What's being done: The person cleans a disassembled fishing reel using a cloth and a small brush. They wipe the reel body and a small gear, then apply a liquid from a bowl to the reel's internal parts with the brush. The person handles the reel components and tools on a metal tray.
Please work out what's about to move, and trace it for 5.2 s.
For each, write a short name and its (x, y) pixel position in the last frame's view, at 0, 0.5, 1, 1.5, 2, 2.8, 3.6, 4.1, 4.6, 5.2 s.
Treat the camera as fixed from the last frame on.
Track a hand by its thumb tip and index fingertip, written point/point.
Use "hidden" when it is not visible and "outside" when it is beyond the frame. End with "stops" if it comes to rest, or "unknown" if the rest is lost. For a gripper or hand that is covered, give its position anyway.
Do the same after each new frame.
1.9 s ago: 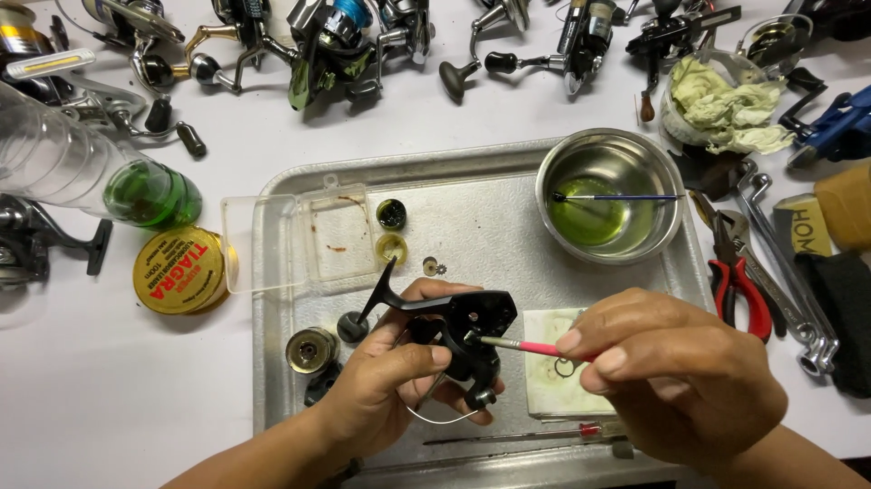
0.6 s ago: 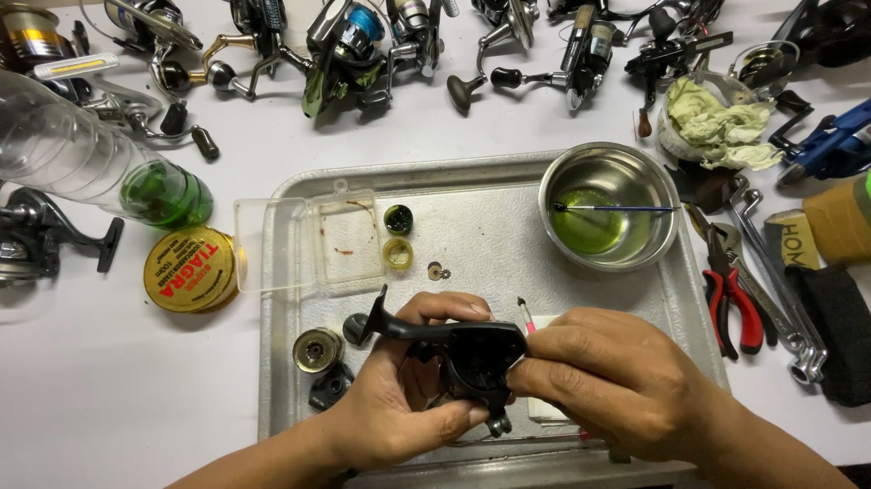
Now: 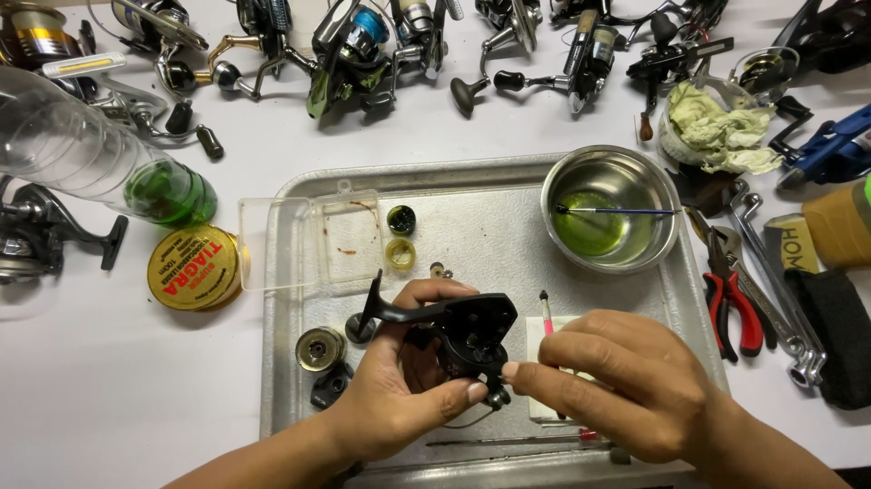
black fishing reel body: (463, 337) (466, 339) (477, 358) (486, 358) (484, 357) (474, 334) (474, 337) (474, 340) (479, 341) (465, 349)
pink-handled small brush: (550, 329) (552, 320) (572, 286) (579, 279) (577, 279) (657, 318) (567, 352) (566, 357) (627, 337) (542, 136)
left hand: (481, 388)/(469, 302) (483, 391)/(470, 304) (484, 403)/(484, 327) (476, 384)/(508, 324) (449, 346)/(498, 347) (475, 359)/(494, 305) (483, 367)/(503, 310) (485, 370)/(505, 313) (487, 370)/(504, 313) (474, 379)/(494, 325)
right hand: (536, 374)/(515, 362) (536, 358)/(528, 351) (557, 330)/(526, 316) (566, 337)/(538, 313) (554, 332)/(531, 317) (761, 347)/(774, 322) (576, 359)/(582, 353) (570, 375)/(582, 357) (632, 355)/(652, 328) (528, 160)/(534, 120)

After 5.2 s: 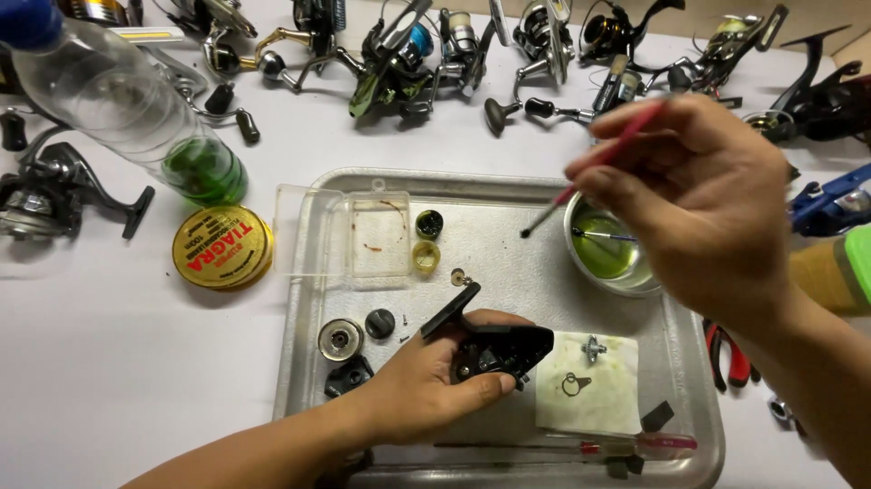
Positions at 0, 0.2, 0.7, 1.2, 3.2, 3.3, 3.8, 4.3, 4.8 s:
black fishing reel body: (498, 350) (496, 353) (491, 349) (489, 349) (488, 306) (491, 315) (522, 358) (540, 392) (530, 400)
pink-handled small brush: (599, 160) (448, 135) (391, 172) (383, 179) (391, 189) stops
left hand: (507, 379)/(526, 330) (503, 383)/(523, 338) (500, 380)/(519, 337) (498, 380)/(516, 337) (465, 326)/(507, 268) (471, 343)/(510, 276) (493, 364)/(527, 310) (520, 391)/(545, 329) (512, 368)/(533, 325)
right hand: (588, 179)/(598, 145) (441, 160)/(437, 126) (381, 185)/(375, 162) (384, 183)/(383, 163) outside (672, 447)/(710, 487) (586, 327)/(546, 313) (561, 360)/(530, 360) (545, 378)/(540, 376)

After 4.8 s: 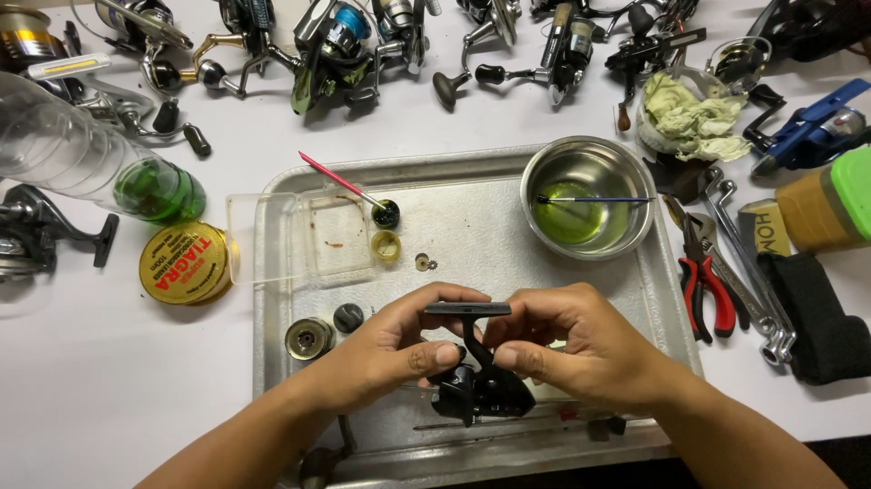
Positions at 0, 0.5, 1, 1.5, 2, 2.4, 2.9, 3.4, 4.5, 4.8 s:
black fishing reel body: (482, 380) (484, 385) (543, 308) (491, 380) (469, 397) (478, 395) (475, 394) (444, 381) (467, 367) (470, 368)
left hand: (457, 352)/(488, 304) (443, 338)/(483, 311) (426, 380)/(493, 296) (461, 376)/(477, 334) (437, 386)/(461, 360) (440, 370)/(487, 370) (442, 389)/(453, 357) (409, 385)/(429, 340) (483, 393)/(454, 350) (482, 391)/(450, 343)
right hand: (493, 357)/(493, 355) (486, 364)/(499, 358) (581, 280)/(568, 258) (538, 385)/(558, 363) (593, 380)/(593, 351) (605, 379)/(610, 373) (605, 378)/(610, 372) (608, 378)/(613, 373) (577, 330)/(583, 310) (579, 328)/(586, 314)

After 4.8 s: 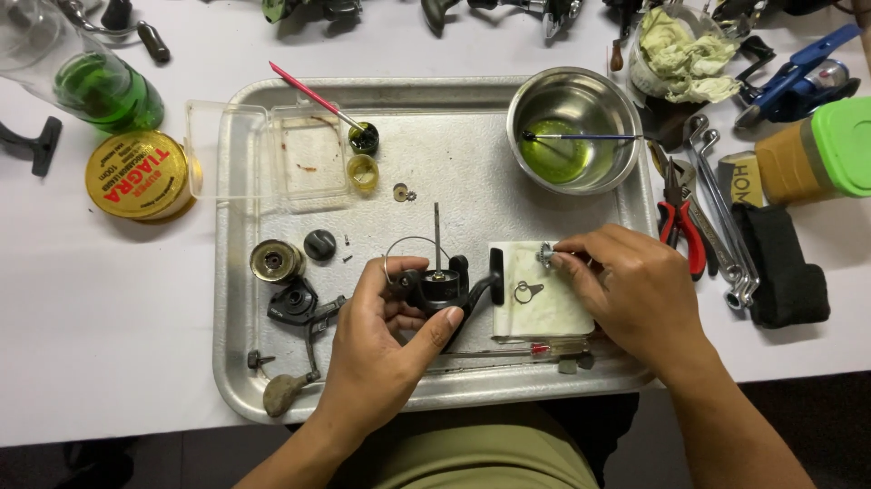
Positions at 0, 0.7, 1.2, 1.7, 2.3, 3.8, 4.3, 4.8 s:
pink-handled small brush: (316, 96) (316, 96) (316, 96) (316, 96) (316, 96) (342, 91) (356, 91) (368, 84)
small silver drive gear: (547, 254) (560, 264) (571, 290) (493, 364) (429, 320) (404, 304) stops
left hand: (455, 312)/(425, 267) (431, 300)/(400, 245) (437, 338)/(407, 289) (478, 366)/(478, 357) (421, 332)/(413, 320) (387, 299)/(402, 300) stops
right hand: (555, 262)/(563, 250) (575, 271)/(575, 261) (583, 302)/(583, 291) (507, 372)/(511, 360) (587, 193)/(551, 220) (351, 96)/(347, 85) (355, 111)/(354, 102) (362, 101)/(368, 95)

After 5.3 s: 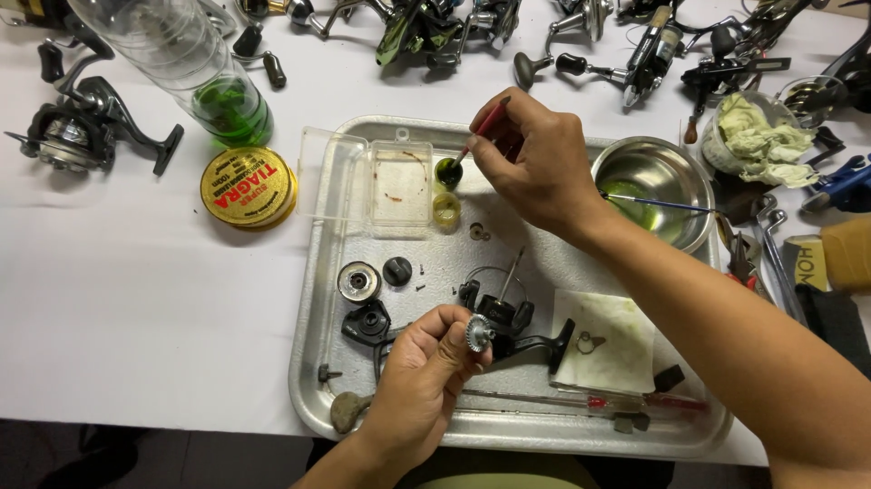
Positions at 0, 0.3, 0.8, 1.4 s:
pink-handled small brush: (482, 130) (482, 130) (492, 122) (600, 112)
right hand: (472, 142)/(479, 135) (468, 138)/(482, 138) (476, 131)/(488, 127) (598, 112)/(603, 113)

